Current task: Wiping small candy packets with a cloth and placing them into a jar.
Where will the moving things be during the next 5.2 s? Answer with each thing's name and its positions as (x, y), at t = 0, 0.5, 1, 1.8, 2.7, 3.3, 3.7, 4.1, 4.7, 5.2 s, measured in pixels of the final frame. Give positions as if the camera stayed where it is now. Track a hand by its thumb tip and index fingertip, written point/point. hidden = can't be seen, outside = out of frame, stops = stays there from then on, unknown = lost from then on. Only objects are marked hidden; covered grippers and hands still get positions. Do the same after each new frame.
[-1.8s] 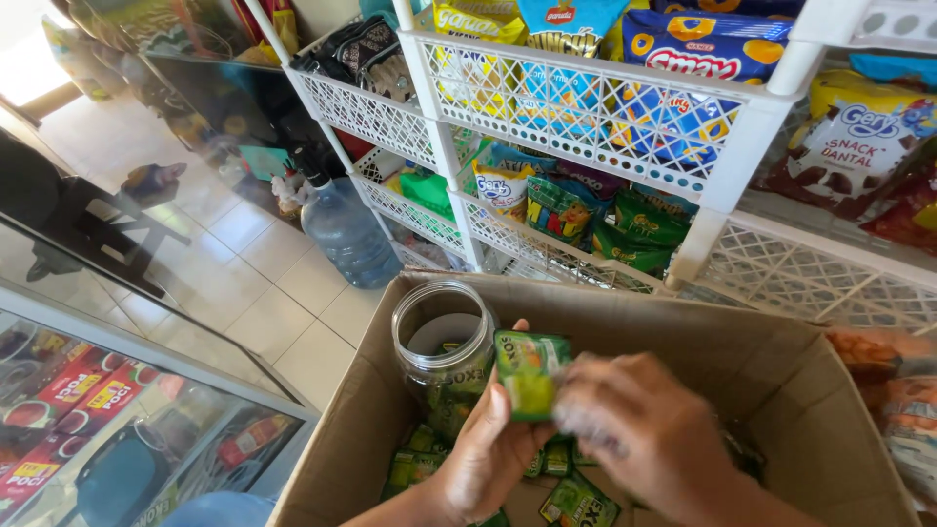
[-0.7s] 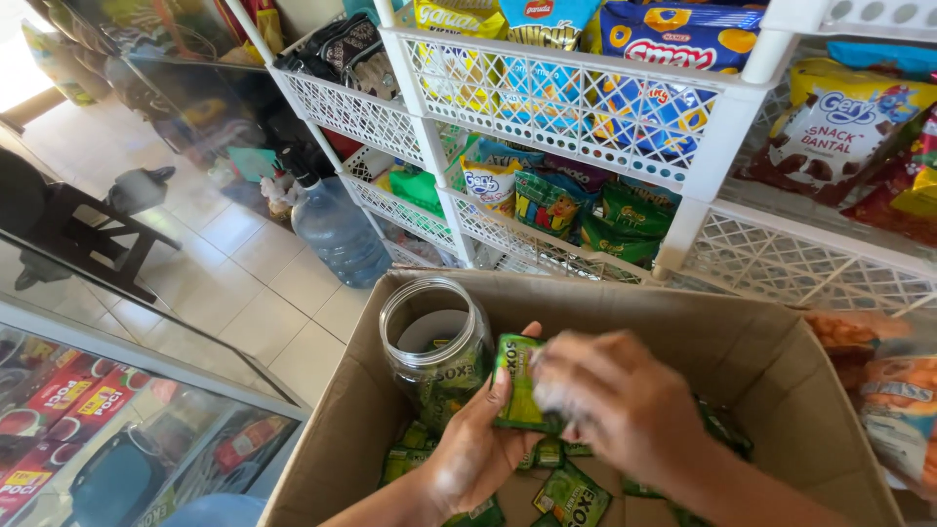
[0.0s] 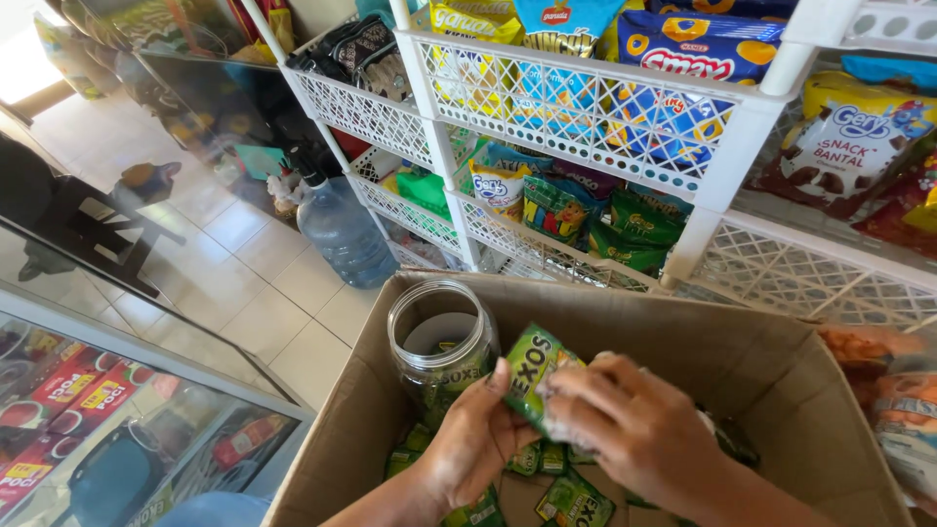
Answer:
red and white checked cloth: (574, 410) (563, 426) (560, 425) (566, 431) (587, 410) (787, 481) (777, 484) (736, 526) (640, 407) (529, 415)
green Hexos candy packet: (539, 375) (544, 383) (432, 315) (462, 327) hidden hidden hidden hidden hidden hidden
green Hexos candy packet: hidden hidden hidden hidden hidden hidden hidden hidden (557, 393) (545, 371)
left hand: (496, 360)/(545, 372) (510, 374)/(551, 369) (440, 299)/(439, 284) (443, 319)/(450, 283) (470, 413)/(466, 402) (556, 467)/(589, 429) (555, 467)/(575, 426) (556, 465)/(572, 416) (544, 406)/(565, 395) (547, 441)/(549, 355)
right hand: (581, 429)/(563, 400) (580, 460)/(545, 417) (574, 456)/(538, 416) (578, 449)/(546, 412) (599, 431)/(565, 386) (670, 481)/(641, 447) (658, 480)/(629, 443) (659, 470)/(634, 429) (637, 414)/(600, 376) (531, 445)/(530, 411)

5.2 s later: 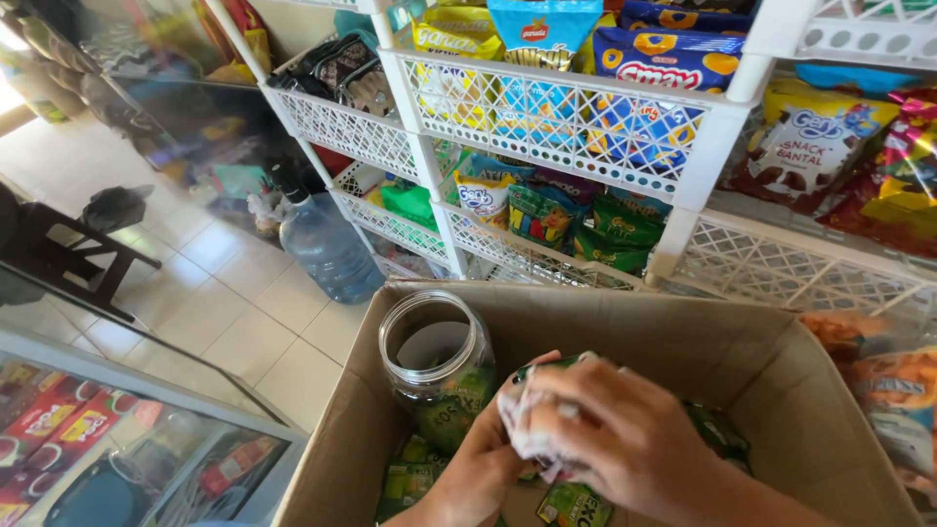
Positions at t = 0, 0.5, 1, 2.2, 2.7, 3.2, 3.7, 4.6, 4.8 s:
red and white checked cloth: (539, 427) (560, 410) (560, 409) (557, 419) (595, 422) (622, 421) (541, 420) (554, 407) (543, 428)
green Hexos candy packet: (549, 381) (539, 371) (517, 401) (537, 396) (526, 402) (553, 432) (530, 408) stops
left hand: (556, 452)/(552, 365) (503, 409)/(545, 372) (507, 404)/(515, 377) (498, 399)/(563, 382) (518, 406)/(491, 337) (535, 418)/(553, 418) (493, 390)/(542, 378) (495, 400)/(512, 376) (488, 401)/(510, 372)
right hand: (543, 457)/(541, 424) (561, 473)/(524, 420) (574, 458)/(541, 425) (537, 500)/(525, 452) (583, 436)/(559, 389) (592, 411)/(581, 373) (562, 456)/(531, 433) (565, 452)/(538, 432) (558, 479)/(544, 456)

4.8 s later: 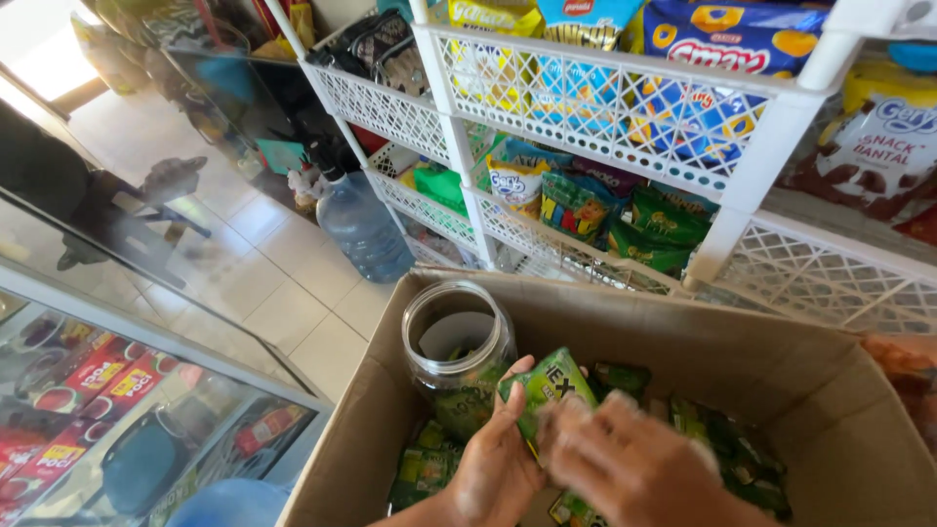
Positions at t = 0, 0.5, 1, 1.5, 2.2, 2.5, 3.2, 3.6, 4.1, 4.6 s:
red and white checked cloth: (564, 420) (568, 425) (577, 389) (613, 392) (629, 451) (623, 410) (548, 470) (559, 449) (634, 419) (608, 411)
green Hexos candy packet: (549, 395) (548, 389) (560, 394) (563, 414) (540, 387) (564, 376) (569, 404) (559, 389) (548, 387) (548, 378)
left hand: (509, 388)/(534, 361) (493, 373)/(541, 341) (522, 382)/(563, 346) (530, 383)/(571, 350) (501, 372)/(535, 333) (507, 381)/(483, 333) (518, 382)/(575, 369) (508, 381)/(563, 364) (522, 380)/(545, 361) (500, 354)/(553, 352)
right hand: (576, 474)/(563, 449) (574, 469)/(547, 445) (572, 430)/(558, 411) (602, 381)/(595, 350) (580, 417)/(575, 379) (610, 402)/(605, 368) (549, 482)/(546, 472) (562, 469)/(548, 439) (597, 403)/(592, 354) (608, 435)/(597, 405)

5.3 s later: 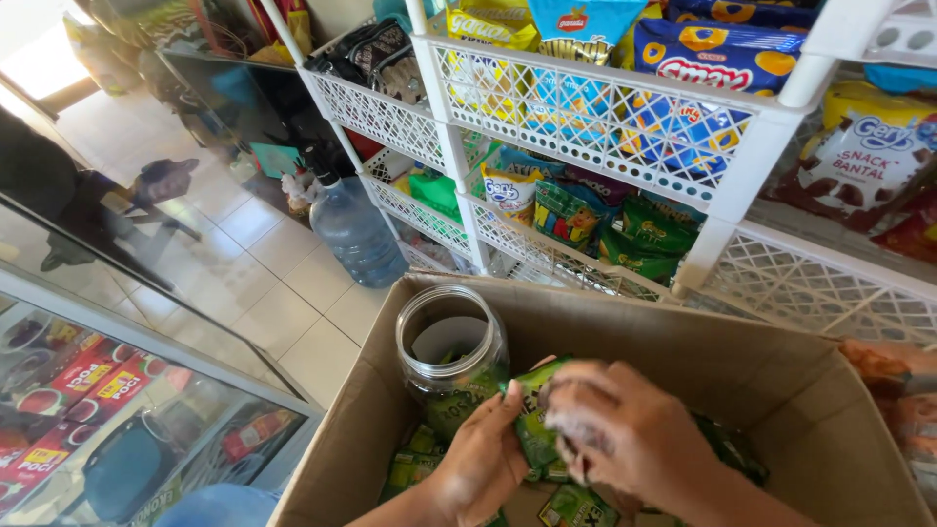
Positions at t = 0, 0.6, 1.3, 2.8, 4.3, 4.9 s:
red and white checked cloth: (578, 427) (573, 428) (566, 443) (563, 434) (623, 431) outside
left hand: (514, 380)/(555, 366) (492, 381)/(536, 350) (507, 392)/(560, 379) (528, 407)/(544, 372) (471, 337)/(484, 314) (568, 479)/(606, 458)
right hand: (574, 452)/(558, 411) (585, 468)/(561, 428) (564, 490)/(539, 476) (566, 468)/(543, 425) (658, 450)/(614, 408) (675, 518)/(632, 482)

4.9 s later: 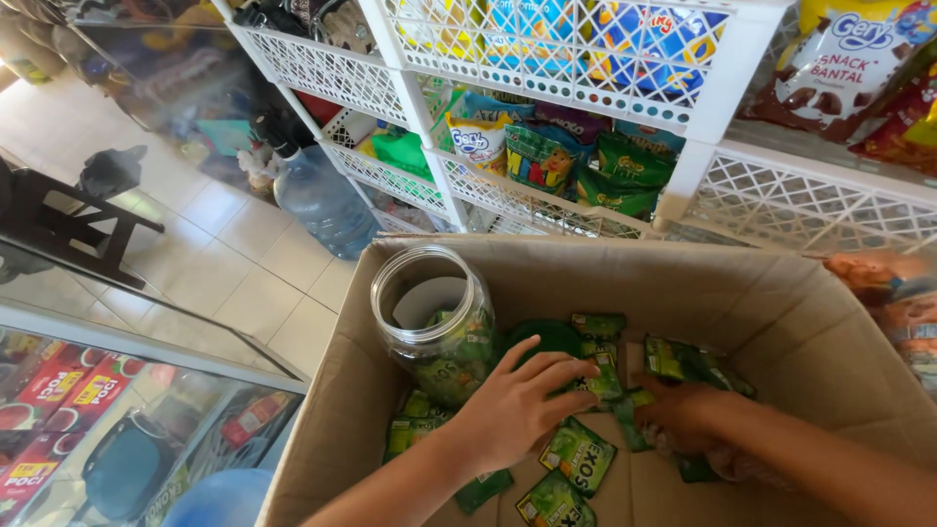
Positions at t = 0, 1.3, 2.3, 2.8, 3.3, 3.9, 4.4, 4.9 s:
red and white checked cloth: (725, 458) (512, 420) (544, 362) (535, 392) (548, 395) (603, 328) (534, 373) (539, 391)
green Hexos candy packet: hidden (503, 350) (535, 397) (491, 359) (493, 358) (531, 344) (507, 343) (520, 334)
left hand: (556, 425)/(592, 400) (463, 345)/(503, 298) (485, 350)/(566, 335) (433, 325)/(506, 289) (474, 347)/(493, 307) (514, 347)/(520, 317) (485, 348)/(514, 338) (494, 354)/(504, 321)
right hand: (667, 443)/(623, 415) (550, 437)/(509, 389) (568, 390)/(528, 328) (558, 417)/(515, 344) (532, 422)/(526, 361) (583, 332)/(583, 273) (541, 407)/(518, 345) (558, 405)/(510, 402)

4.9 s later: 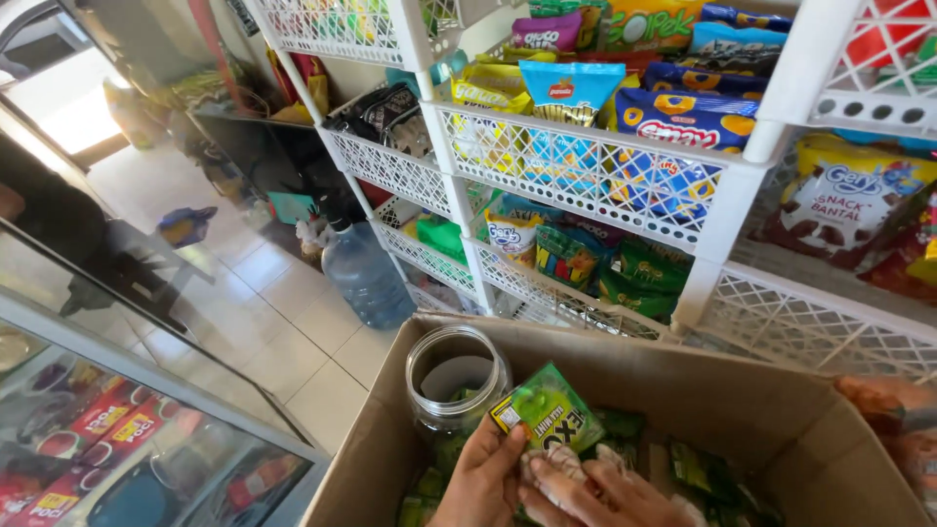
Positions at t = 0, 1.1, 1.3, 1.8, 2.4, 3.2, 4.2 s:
red and white checked cloth: (564, 471) (581, 467) (600, 434) (678, 463) (668, 493) (574, 468) (615, 460)
green Hexos candy packet: (549, 414) (574, 433) (560, 430) (571, 425) (582, 441) (555, 428) (454, 358)
left hand: (523, 431)/(535, 400) (554, 468)/(560, 413) (561, 483)/(551, 392) (557, 475)/(543, 377) (580, 491)/(606, 430) (555, 489)/(574, 433) (443, 363)/(454, 333)
right hand: (581, 489)/(536, 478) (579, 488)/(556, 462) (624, 474)/(587, 396) (654, 417)/(634, 387) (632, 444)/(626, 422) (575, 501)/(549, 457) (634, 496)/(600, 437)

